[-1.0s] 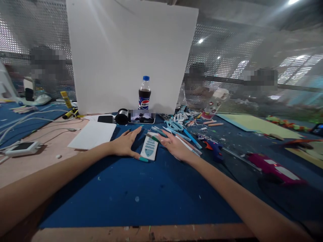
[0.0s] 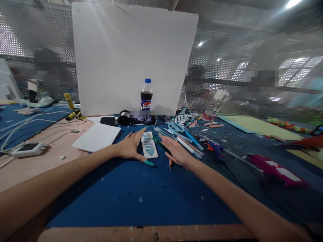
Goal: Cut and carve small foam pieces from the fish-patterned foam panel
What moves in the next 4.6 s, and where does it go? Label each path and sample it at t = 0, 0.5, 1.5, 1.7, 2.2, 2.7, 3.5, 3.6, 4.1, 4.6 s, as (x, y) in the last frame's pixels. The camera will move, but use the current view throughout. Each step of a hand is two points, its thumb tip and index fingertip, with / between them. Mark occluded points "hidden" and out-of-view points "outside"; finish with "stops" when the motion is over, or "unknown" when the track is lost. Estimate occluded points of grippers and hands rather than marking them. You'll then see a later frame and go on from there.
slim craft knife: (162, 144) (161, 140) (158, 146) stops
right hand: (162, 137)/(155, 135) (164, 137)/(158, 139) (164, 148)/(154, 142) (163, 150)/(153, 143) (163, 150)/(152, 145) (163, 150)/(152, 146) (164, 149)/(152, 146) (164, 149)/(152, 146) (166, 148)/(152, 145) (167, 147)/(152, 146)

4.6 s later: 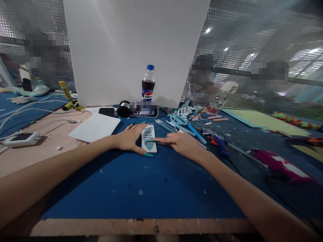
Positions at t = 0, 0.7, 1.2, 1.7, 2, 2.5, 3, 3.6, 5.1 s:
slim craft knife: (158, 141) (158, 141) (157, 141) (157, 141) (157, 142) (155, 140) (157, 141) (158, 141) (172, 138)
right hand: (169, 140)/(154, 138) (171, 139)/(153, 139) (170, 140)/(152, 139) (170, 140)/(152, 139) (169, 139)/(151, 139) (170, 139)/(151, 138) (170, 139)/(152, 138) (171, 140)/(154, 138) (185, 135)/(175, 135)

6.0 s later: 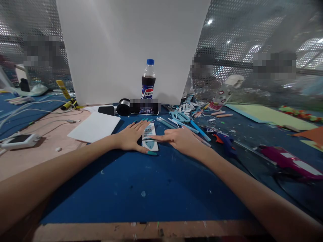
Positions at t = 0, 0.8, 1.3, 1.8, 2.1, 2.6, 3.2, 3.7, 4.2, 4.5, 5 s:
white foam panel with blue fish pattern: hidden hidden (150, 135) (150, 135) (152, 134) (155, 131) (156, 128) stops
small foam piece with blue fish head: hidden hidden hidden hidden hidden (150, 146) (148, 144) (149, 138) (147, 137) (146, 138) (144, 133)
slim craft knife: (153, 139) (153, 139) (153, 140) (154, 140) (155, 139) (165, 137) (168, 135) (170, 124) (168, 127) stops
right hand: (168, 137)/(151, 137) (169, 137)/(151, 138) (169, 137)/(150, 138) (170, 137)/(151, 139) (171, 137)/(152, 138) (181, 135)/(164, 137) (179, 135)/(165, 133) (177, 128)/(167, 120) (168, 130)/(169, 137) stops

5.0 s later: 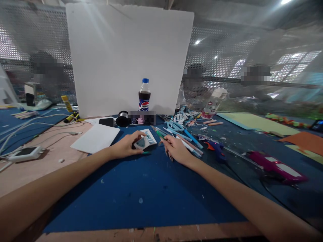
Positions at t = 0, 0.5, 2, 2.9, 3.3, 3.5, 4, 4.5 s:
small foam piece with blue fish head: (141, 143) (137, 139) (137, 135) (140, 160) (144, 163) (148, 161) (146, 145) (148, 147)
slim craft knife: (161, 136) (161, 136) (164, 139) (164, 139) (164, 139) (165, 138) (164, 145) (161, 146)
left hand: (143, 151)/(146, 136) (141, 144)/(140, 133) (142, 144)/(144, 130) (139, 129)/(144, 131) (153, 167)/(144, 143) (152, 164)/(149, 146) (152, 154)/(149, 140) (151, 156)/(151, 143)
right hand: (162, 140)/(162, 145) (162, 140)/(161, 145) (165, 136)/(162, 142) (164, 137)/(162, 144) (164, 137)/(162, 143) (166, 136)/(163, 143) (162, 141)/(164, 154) (159, 144)/(165, 156)

